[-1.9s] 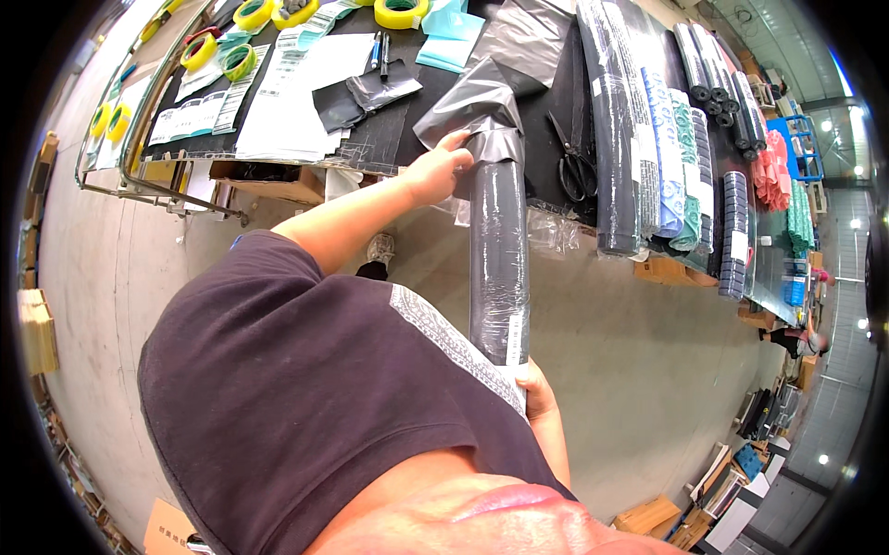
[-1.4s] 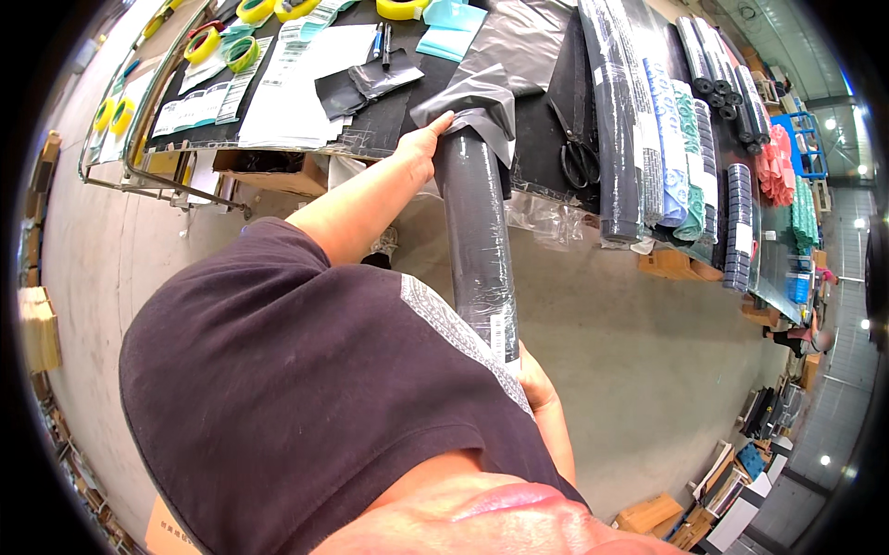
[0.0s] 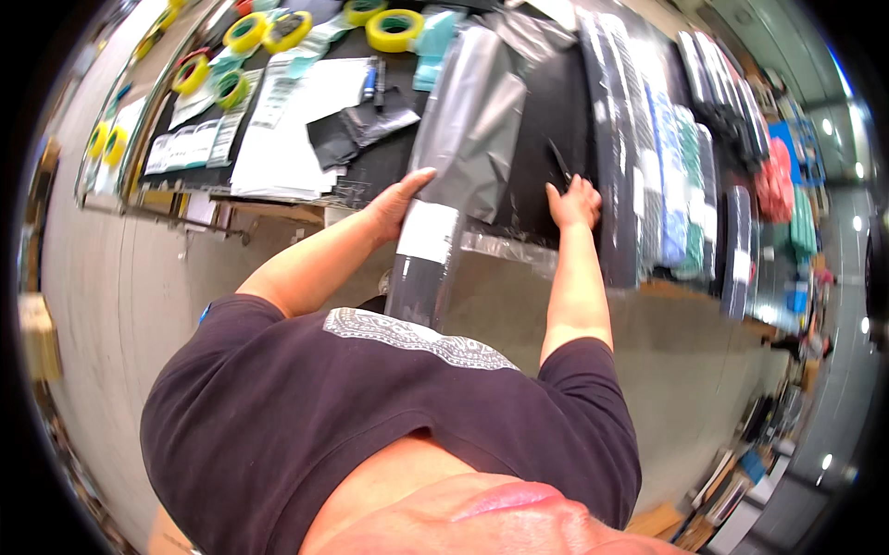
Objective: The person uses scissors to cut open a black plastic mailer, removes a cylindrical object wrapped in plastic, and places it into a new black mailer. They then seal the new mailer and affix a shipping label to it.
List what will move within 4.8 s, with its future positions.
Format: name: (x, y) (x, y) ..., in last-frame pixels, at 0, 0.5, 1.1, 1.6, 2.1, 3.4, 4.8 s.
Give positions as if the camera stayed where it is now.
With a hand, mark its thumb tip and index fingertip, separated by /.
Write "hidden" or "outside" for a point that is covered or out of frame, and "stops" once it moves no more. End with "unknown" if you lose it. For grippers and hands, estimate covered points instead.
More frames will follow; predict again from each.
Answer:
plastic-wrapped dark roll: (433, 222) (461, 221) (441, 245) hidden hidden hidden hidden
long dark gray plastic mailer: (475, 111) (489, 98) (492, 78) (505, 155) (509, 156) (527, 147) (487, 226)
black scissors: (567, 173) (579, 163) (298, 131) stops
left hand: (431, 170)/(450, 187) (472, 165)/(477, 180) (459, 172)/(470, 176) (434, 286)/(443, 262) (423, 266)/(429, 257) (509, 136)/(473, 123) (435, 259)/(428, 271)
right hand: (551, 185)/(578, 177) (588, 117)/(589, 125) (323, 113)/(341, 83) (498, 248)/(474, 243) (488, 291)/(478, 279) (493, 316)/(493, 300) (501, 317)/(497, 308)

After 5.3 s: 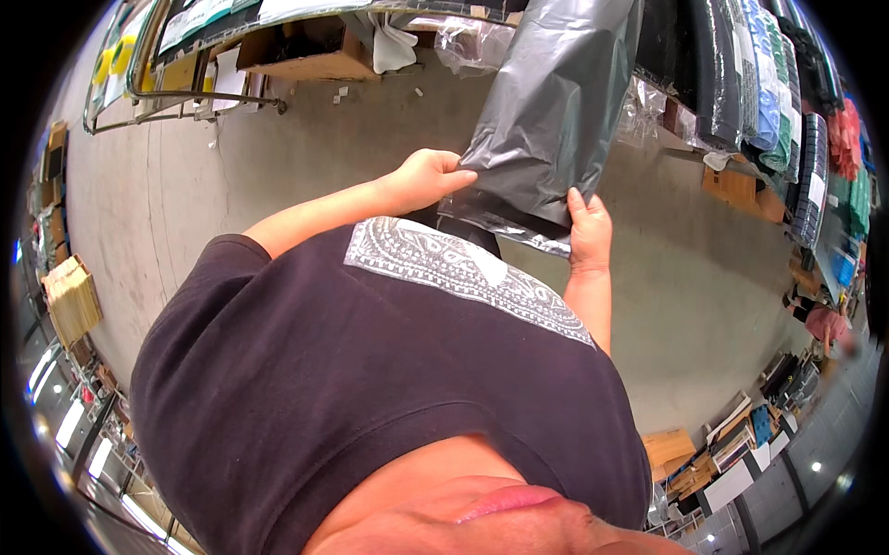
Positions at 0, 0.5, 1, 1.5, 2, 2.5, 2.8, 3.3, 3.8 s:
long dark gray plastic mailer: (556, 90) (558, 109) (570, 115) (564, 136) (542, 71) (573, 34) outside outside outside
left hand: (470, 176)/(470, 183) (464, 223)/(472, 215) (449, 235)/(487, 233) (500, 132)/(519, 139) (483, 35)/(537, 39) (507, 38)/(530, 28) outside outside outside
right hand: (573, 190)/(566, 183) (477, 211)/(478, 198) (488, 222)/(491, 218) (522, 306)/(528, 306) (574, 151)/(612, 132) (617, 83)/(599, 67) (675, 22)/(663, 13) outside/(623, 9) outside

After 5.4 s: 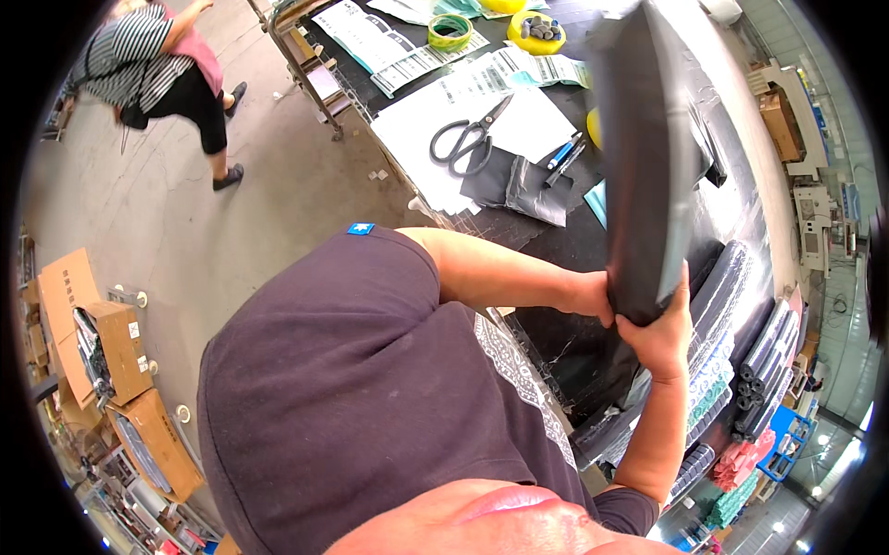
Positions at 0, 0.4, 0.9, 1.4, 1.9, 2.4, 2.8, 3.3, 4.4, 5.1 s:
long dark gray plastic mailer: (646, 180) (531, 268) (539, 273) stops
shipping label on black plastic backing: (517, 185) (517, 185) (542, 194) (542, 188) (539, 212) (538, 279) (542, 279) (546, 277) (537, 265) (537, 265)
left hand: (618, 334)/(655, 298) (546, 361)/(556, 350) (495, 201)/(521, 172) (520, 165)/(531, 164) (535, 185)/(547, 180) (495, 240)/(518, 205) (503, 238)/(520, 208) (512, 279)/(532, 252) (491, 252)/(516, 233) (484, 266)/(514, 236)
right hand: (627, 316)/(683, 260) (571, 306)/(571, 266) (577, 239)/(577, 210) (566, 212)/(573, 187) (583, 232)/(581, 217) (565, 303)/(604, 288) (573, 306)/(599, 289) (516, 288)/(532, 258) (527, 297)/(553, 236) (532, 295)/(555, 253)

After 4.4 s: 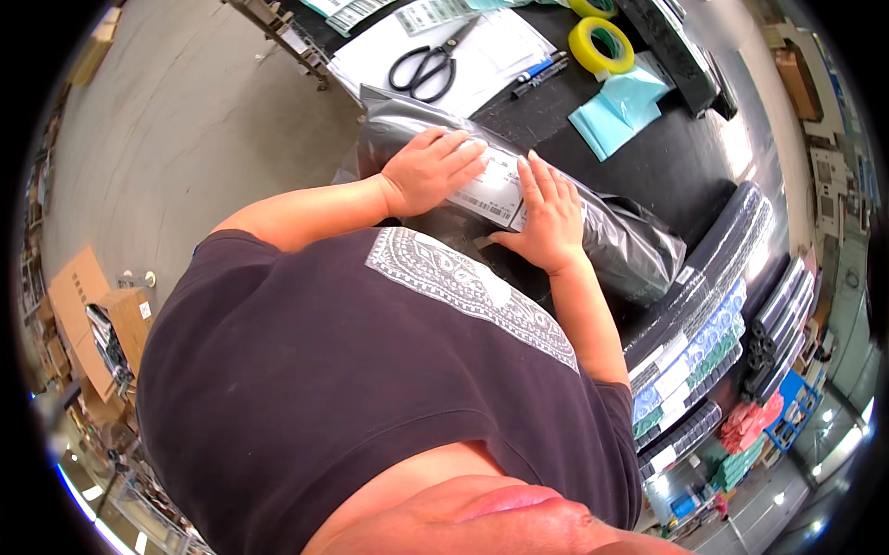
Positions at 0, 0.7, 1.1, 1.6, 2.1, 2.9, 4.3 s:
left hand: (457, 179)/(483, 157) (452, 196)/(480, 160) (434, 198)/(454, 146) (434, 197)/(457, 147) (463, 212)/(475, 150) (467, 192)/(474, 126) (444, 149)/(447, 110)
right hand: (504, 228)/(527, 159) (512, 226)/(532, 178) (512, 231)/(531, 181) (513, 232)/(531, 182) (512, 231)/(532, 180) (521, 227)/(583, 181) (552, 190)/(572, 174)

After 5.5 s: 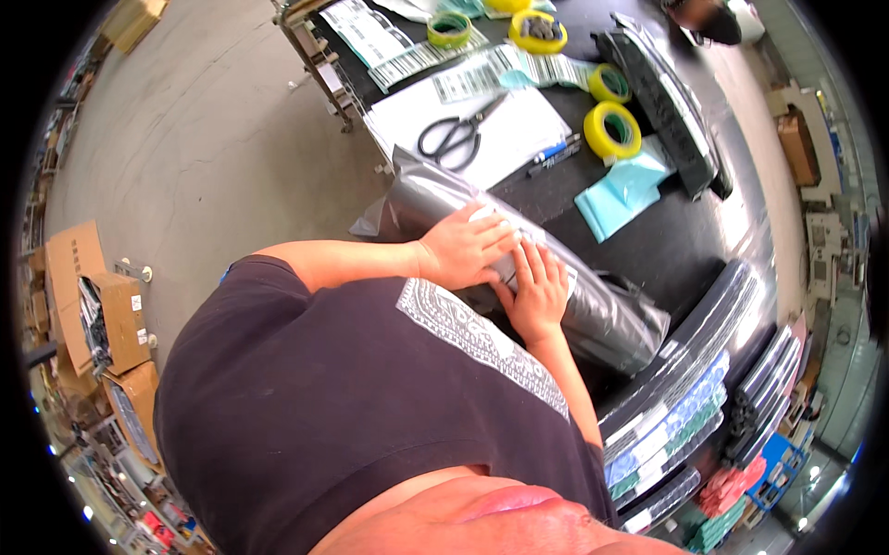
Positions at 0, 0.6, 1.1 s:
right hand: (497, 281)/(517, 246) (516, 286)/(539, 234) (502, 280)/(534, 232)

